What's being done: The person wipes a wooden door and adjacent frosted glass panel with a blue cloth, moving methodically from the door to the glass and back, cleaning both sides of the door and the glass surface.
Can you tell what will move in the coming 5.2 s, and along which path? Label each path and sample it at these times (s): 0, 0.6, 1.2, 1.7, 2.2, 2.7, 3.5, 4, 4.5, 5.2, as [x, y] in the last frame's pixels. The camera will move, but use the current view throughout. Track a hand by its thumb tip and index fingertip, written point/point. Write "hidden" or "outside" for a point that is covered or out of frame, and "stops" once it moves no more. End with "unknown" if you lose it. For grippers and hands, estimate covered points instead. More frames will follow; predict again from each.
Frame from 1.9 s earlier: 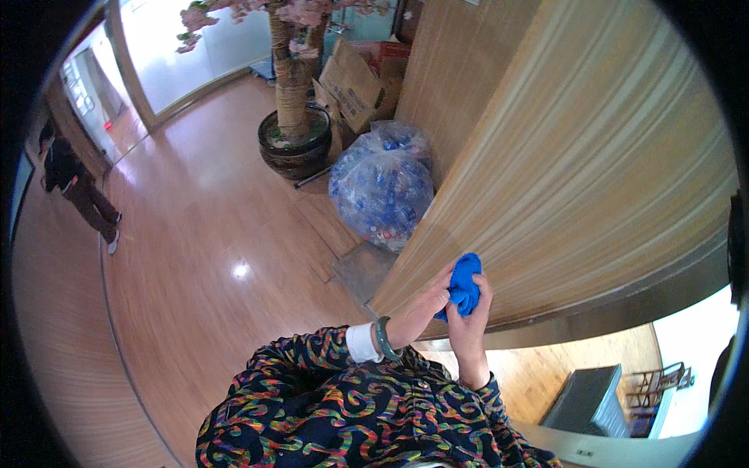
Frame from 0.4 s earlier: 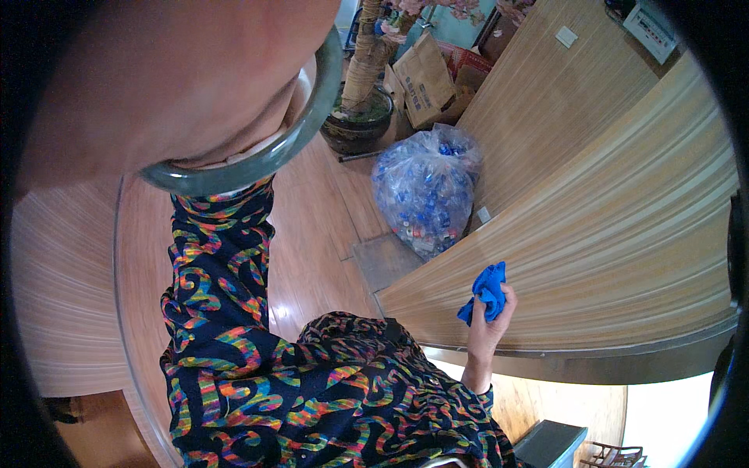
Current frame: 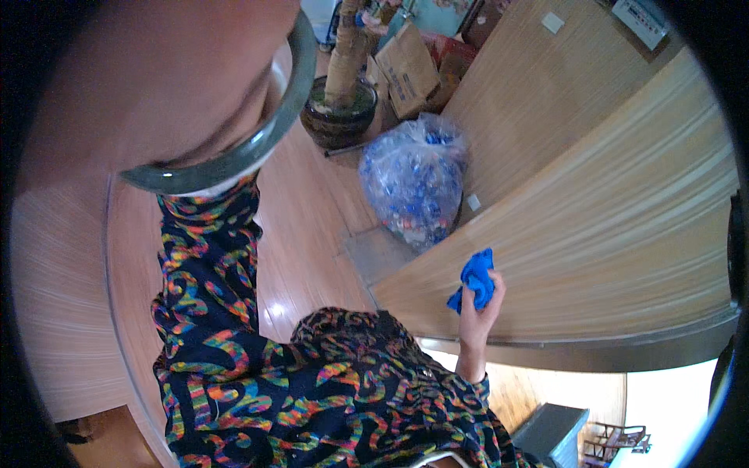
blue cloth: [475, 280] [465, 269] [537, 185] [529, 229] [550, 222] [530, 262] [540, 269] [537, 274] [532, 269] hidden
left hand: [138, 4]/outside [422, 246]/[432, 231] [540, 199]/[539, 168] [531, 226]/[531, 230] [544, 215]/[556, 217] [523, 271]/[535, 259] [534, 277]/[545, 265] [531, 280]/[538, 268] [524, 277]/[533, 265] [500, 297]/[507, 287]
right hand: [466, 284]/[487, 267] [454, 280]/[475, 257] [519, 287]/[545, 263] [509, 282]/[516, 264] [500, 266]/[506, 252] [537, 276]/[540, 262] [554, 285]/[557, 276] [551, 294]/[557, 284] [547, 287]/[554, 277] [507, 275]/[503, 259]

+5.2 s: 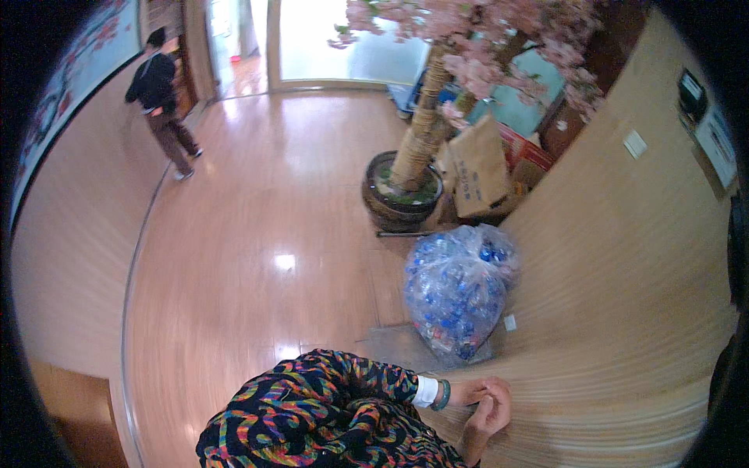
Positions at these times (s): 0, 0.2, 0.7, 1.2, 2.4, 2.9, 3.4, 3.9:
blue cloth: hidden hidden hidden hidden [514, 379] [538, 388] [578, 397] [609, 451]
left hand: [488, 405]/[496, 399] [480, 402]/[483, 399] [489, 378]/[492, 380] [485, 384]/[487, 386] [503, 391]/[509, 389] [535, 393]/[544, 383] [563, 406]/[581, 399] [583, 460]/outside
right hand: [485, 396]/[487, 385] [479, 384]/[477, 372] [484, 358]/[480, 347] [477, 363]/[474, 351] [519, 369]/[525, 359] [537, 406]/[544, 399] [562, 425]/[569, 420] outside

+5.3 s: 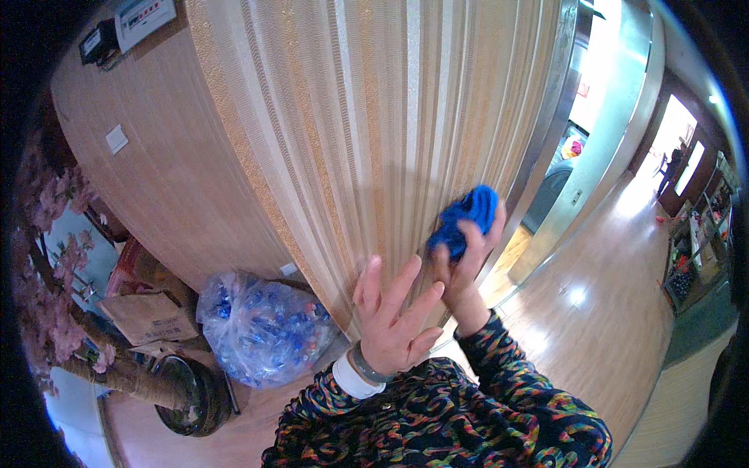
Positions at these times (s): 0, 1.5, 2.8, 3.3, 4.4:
blue cloth: [466, 221] [411, 250] [408, 372] [413, 377] [388, 414]
left hand: [441, 331]/[436, 284] [353, 362]/[347, 342] [384, 419]/[382, 405] [353, 419]/[351, 408] [312, 414]/[316, 400]
right hand: [439, 238]/[460, 216] [401, 266]/[405, 246] [386, 370]/[418, 360] [396, 376]/[407, 375] [372, 411]/[374, 414]

